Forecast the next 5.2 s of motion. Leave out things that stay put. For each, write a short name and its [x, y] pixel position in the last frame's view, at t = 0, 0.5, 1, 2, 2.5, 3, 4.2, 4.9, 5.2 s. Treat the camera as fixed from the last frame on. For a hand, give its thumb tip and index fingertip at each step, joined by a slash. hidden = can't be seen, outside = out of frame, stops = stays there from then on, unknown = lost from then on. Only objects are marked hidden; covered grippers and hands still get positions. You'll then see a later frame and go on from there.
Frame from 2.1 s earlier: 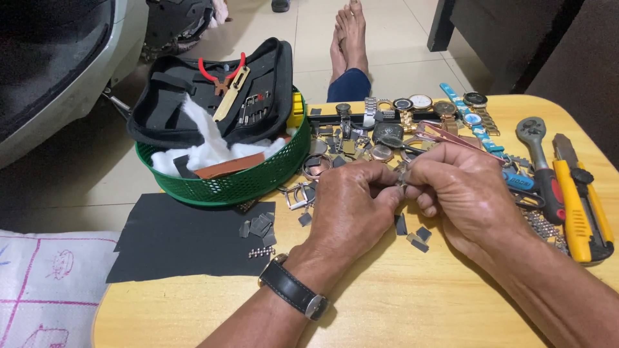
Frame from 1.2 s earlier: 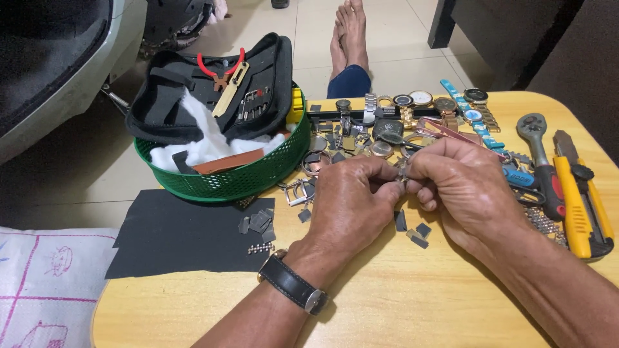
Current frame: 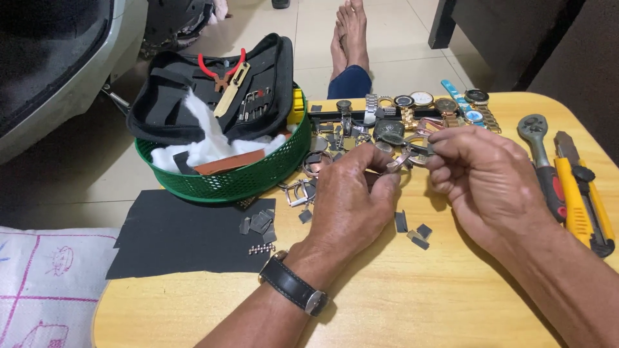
small gray sandpaper piece: [425, 150] [415, 156] [407, 155] [405, 160] [407, 158] [407, 158] [405, 163] stops
right hand: [446, 144]/[437, 133] [427, 160]/[421, 145] [421, 164]/[413, 151] [416, 168]/[412, 157] [418, 165]/[408, 156] [418, 165]/[410, 154] [416, 169]/[405, 161] stops

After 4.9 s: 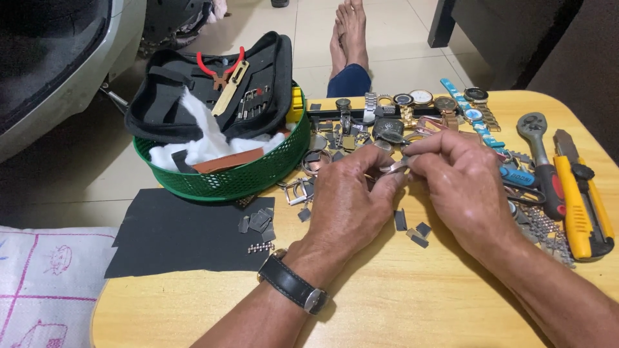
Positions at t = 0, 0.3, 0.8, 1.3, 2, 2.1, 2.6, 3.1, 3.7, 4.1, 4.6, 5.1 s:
rose-gold metal watch case: [393, 167] [391, 166] [384, 163] [385, 164] [382, 163] stops
left hand: [401, 179]/[397, 178] [399, 177]/[398, 178] [389, 173]/[392, 170] [394, 172]/[395, 171] [392, 172]/[391, 169] stops
right hand: [417, 163]/[408, 157] [415, 164]/[403, 156] [403, 167]/[395, 149] [405, 163]/[396, 160] [404, 171]/[400, 160] [404, 170]/[398, 159] [405, 168]/[398, 156] [416, 174]/[397, 155] [418, 174]/[402, 154] [416, 179]/[397, 158] [414, 181]/[400, 155] [418, 183]/[402, 154]

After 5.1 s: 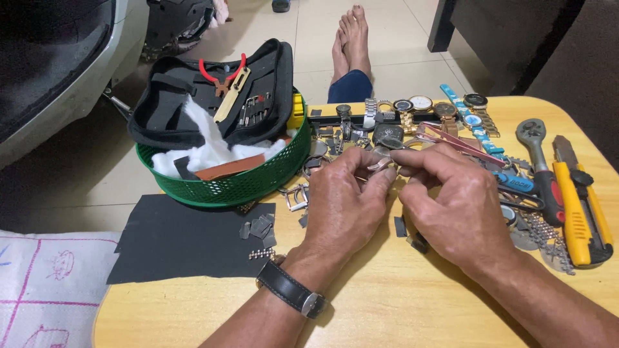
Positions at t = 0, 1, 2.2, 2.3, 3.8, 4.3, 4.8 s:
rose-gold metal watch case: [380, 164] [387, 169] [379, 176] [379, 174] [381, 178] [381, 178] [385, 174]
small gray sandpaper piece: hidden [401, 158] hidden hidden hidden hidden [388, 160]
left hand: [388, 176]/[386, 173] [394, 181]/[393, 174] [382, 186]/[387, 178] [382, 184]/[383, 176] [381, 187]/[381, 188] stops
right hand: [415, 188]/[399, 159] [412, 165]/[402, 151] [395, 177]/[392, 165] [396, 175]/[392, 164] [396, 176]/[392, 170] [394, 170]/[389, 165] [399, 164]/[393, 159]

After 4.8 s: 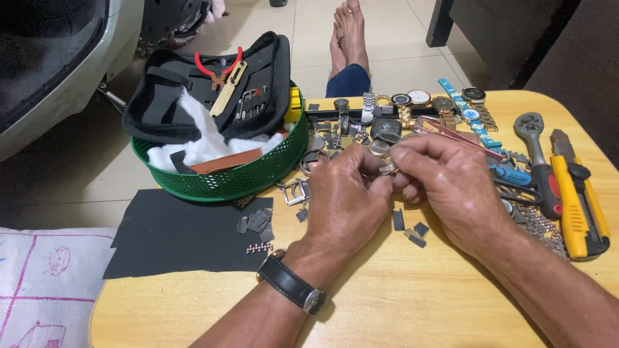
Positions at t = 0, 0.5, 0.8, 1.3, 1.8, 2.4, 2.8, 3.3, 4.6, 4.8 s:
right hand: [400, 159]/[394, 154] [395, 171]/[386, 158] [393, 172]/[386, 160] [400, 167]/[392, 155] [391, 164]/[383, 165] [391, 169]/[382, 163] [395, 162]/[386, 155] [399, 161]/[390, 156] [400, 160]/[391, 153] [393, 166]/[383, 156]

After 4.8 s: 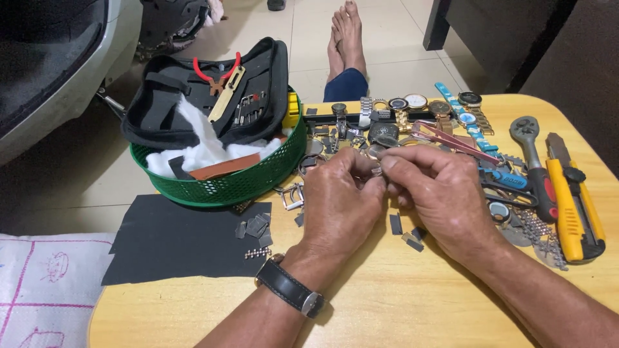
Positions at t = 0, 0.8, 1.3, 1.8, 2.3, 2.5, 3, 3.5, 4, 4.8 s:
left hand: [377, 181]/[377, 178] [380, 181]/[378, 180] [377, 180]/[377, 178] [378, 182]/[378, 179] [382, 179]/[375, 169] [385, 179]/[382, 177] [385, 180]/[383, 173] [383, 179]/[379, 179] [387, 180]/[380, 176] [391, 176]/[380, 178]
right hand: [389, 169]/[379, 159] [388, 168]/[378, 158] [385, 169]/[378, 160] [396, 160]/[386, 152] [400, 158]/[390, 149] [396, 163]/[386, 152] [402, 161]/[391, 146] [394, 165]/[385, 150] [395, 163]/[386, 148] [399, 155]/[391, 154]

